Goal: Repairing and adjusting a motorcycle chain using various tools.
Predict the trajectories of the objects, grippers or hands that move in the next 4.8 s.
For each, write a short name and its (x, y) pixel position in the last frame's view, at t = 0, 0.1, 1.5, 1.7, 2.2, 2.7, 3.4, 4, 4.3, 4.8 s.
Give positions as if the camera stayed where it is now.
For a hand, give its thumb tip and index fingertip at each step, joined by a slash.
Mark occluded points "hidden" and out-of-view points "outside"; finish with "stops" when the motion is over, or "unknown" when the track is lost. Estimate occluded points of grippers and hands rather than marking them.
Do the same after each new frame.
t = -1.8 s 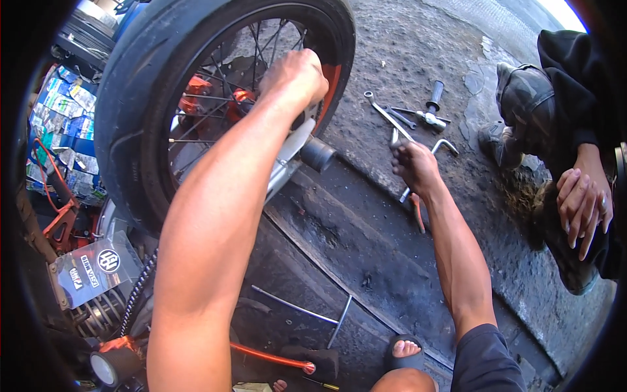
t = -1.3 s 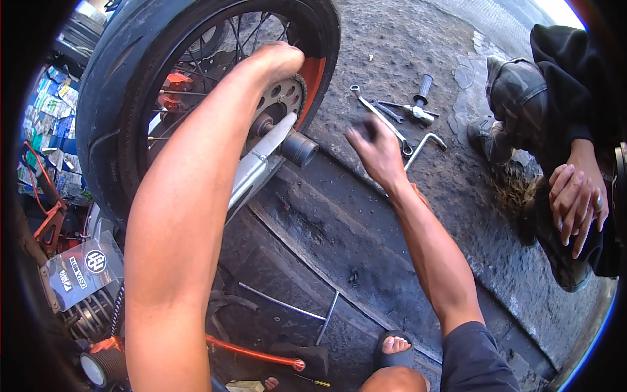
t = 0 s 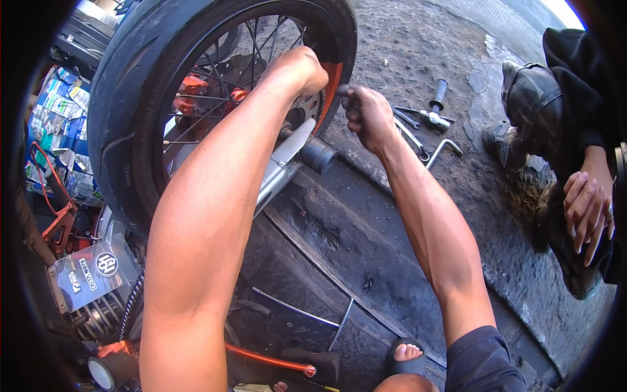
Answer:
metal motorcycle drive chain: (322, 98) (325, 96) (319, 92) (318, 103) (197, 215) (228, 173) (297, 89) (265, 58) (204, 75) (173, 112)
left hand: (313, 78)/(306, 76) (317, 74)/(312, 74) (305, 63)/(297, 61) (323, 63)/(303, 62) (317, 66)/(310, 67) (304, 333)/(299, 329) (270, 296)/(281, 296) (274, 282)/(281, 280) (290, 293)/(293, 290) (122, 273)/(126, 232)
right hand: (356, 87)/(342, 91) (348, 76)/(336, 79) (329, 60)/(328, 73) (355, 177)/(363, 178) (351, 161)/(354, 145) (308, 81)/(291, 76) outside outside unknown

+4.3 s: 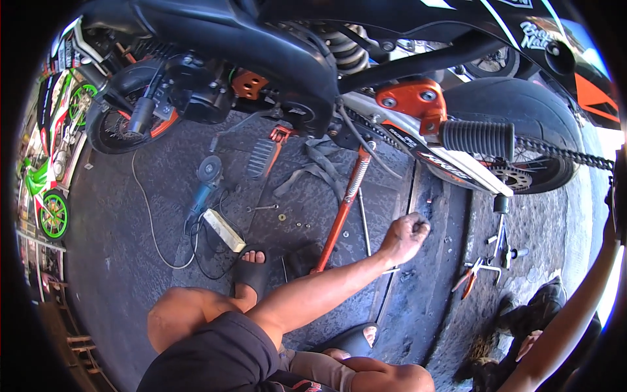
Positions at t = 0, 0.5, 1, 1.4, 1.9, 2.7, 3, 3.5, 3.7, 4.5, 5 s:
metal motorcycle drive chain: (539, 148) (532, 143) (510, 153) (484, 146) (464, 154) (408, 143) (410, 138) (470, 159) (506, 173) (400, 186) (394, 184)
left hand: (425, 227)/(426, 227) (524, 160)/(524, 152) (486, 129)/(487, 133) (466, 129)/(462, 131) (468, 149)/(468, 162) (505, 194)/(516, 177) (487, 223)/(490, 215) (321, 288)/(327, 281) (252, 266)/(253, 261) (227, 258)/(227, 256) (237, 257)/(235, 254)

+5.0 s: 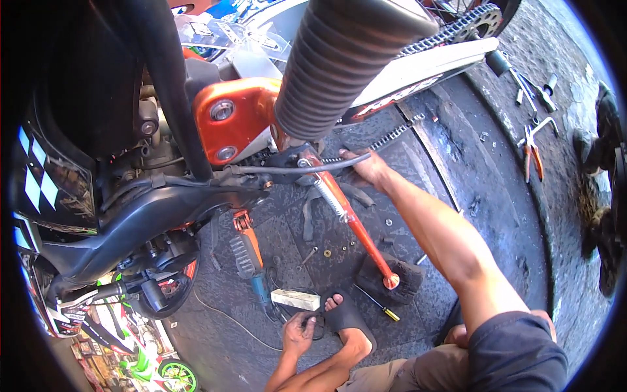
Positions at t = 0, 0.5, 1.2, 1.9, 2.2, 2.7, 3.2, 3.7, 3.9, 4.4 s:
metal motorcycle drive chain: (387, 138) (376, 143) (457, 29) outside outside (430, 34) (425, 64) (406, 82) (395, 92) (367, 138)
left hand: (313, 317)/(312, 314) (316, 284)/(316, 277) (386, 272)/(387, 266) (348, 135)/(326, 147) (354, 124)/(354, 128) (362, 141)/(360, 143) (372, 131)/(370, 135) (379, 132)/(378, 135) (394, 129)/(392, 130) (416, 126)/(421, 132)
right hand: (342, 153)/(348, 164) (334, 123)/(323, 134) (480, 39)/(465, 23) outside unknown

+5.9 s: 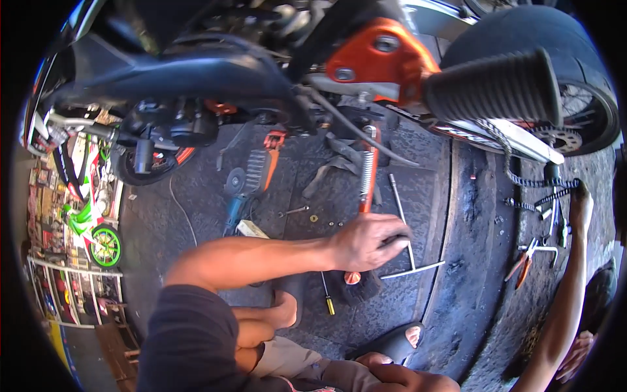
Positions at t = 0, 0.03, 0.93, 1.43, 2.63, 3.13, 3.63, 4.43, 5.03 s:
metal motorcycle drive chain: (519, 179) (514, 177) (399, 110) (400, 115) (445, 83) (419, 105) (405, 119) (480, 88) (531, 48)
left hand: (407, 241)/(408, 236) (392, 233)/(393, 228) (280, 114)/(279, 114) (286, 123)/(282, 127) (272, 122)/(273, 114) (274, 117)/(274, 107) (275, 116)/(277, 106) (281, 117)/(283, 113) (287, 112)/(290, 104)
right hand: (576, 188)/(577, 180) (574, 190)/(575, 181) (420, 153)/(428, 129) (415, 164)/(423, 153) (497, 97)/(485, 102) (472, 125)/(479, 116) (453, 158)/(462, 136) (500, 109)/(505, 87) unknown

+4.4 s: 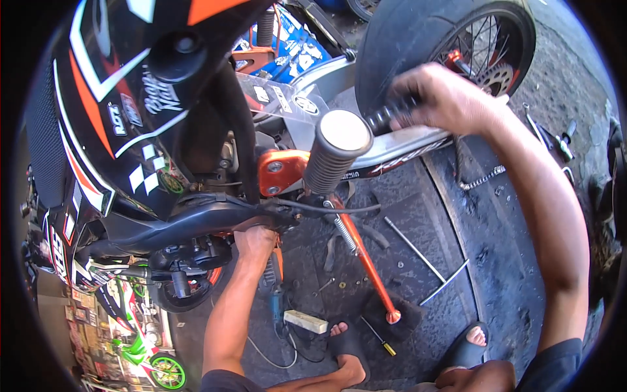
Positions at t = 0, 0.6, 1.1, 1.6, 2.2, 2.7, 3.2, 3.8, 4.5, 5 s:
metal motorcycle drive chain: (390, 113) (393, 58) (420, 90) (472, 130) (444, 108) (445, 116) (434, 108) (430, 116) (426, 117) (421, 125)
left hand: (271, 221)/(271, 218) (273, 216)/(274, 208) (280, 216)/(281, 207) (275, 225)/(276, 220) (269, 230)/(269, 221) (271, 229)/(268, 223) (269, 228)/(269, 223) (267, 228)/(267, 224) (267, 232)/(266, 222) (263, 232)/(257, 216)
right hand: (403, 124)/(399, 101) (399, 21)/(414, 20) (454, 112)/(460, 90) (538, 111)/(533, 99) (507, 58)/(512, 59) (515, 79)/(511, 68) (477, 62)/(471, 77) (456, 98)/(456, 112) (517, 162)/(531, 144) (508, 149)/(521, 153)

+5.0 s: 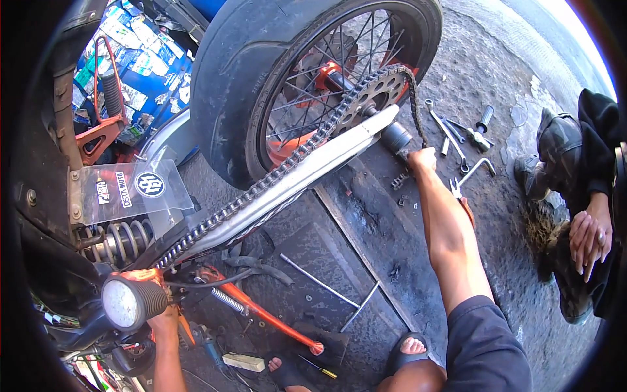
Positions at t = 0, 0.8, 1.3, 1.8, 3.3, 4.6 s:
metal motorcycle drive chain: (299, 154) (301, 155) (259, 174) (166, 216) (279, 167) (267, 179)
left hand: (169, 296)/(158, 283) (174, 295)/(173, 295) (170, 291)/(167, 287) (163, 292)/(164, 294) (192, 292)/(185, 281) (191, 293)/(180, 284)
right hand: (411, 151)/(428, 152) (400, 167)/(399, 168) (321, 248)/(321, 242) (249, 258)/(259, 257) (191, 241)/(194, 255) (188, 248)/(184, 254)

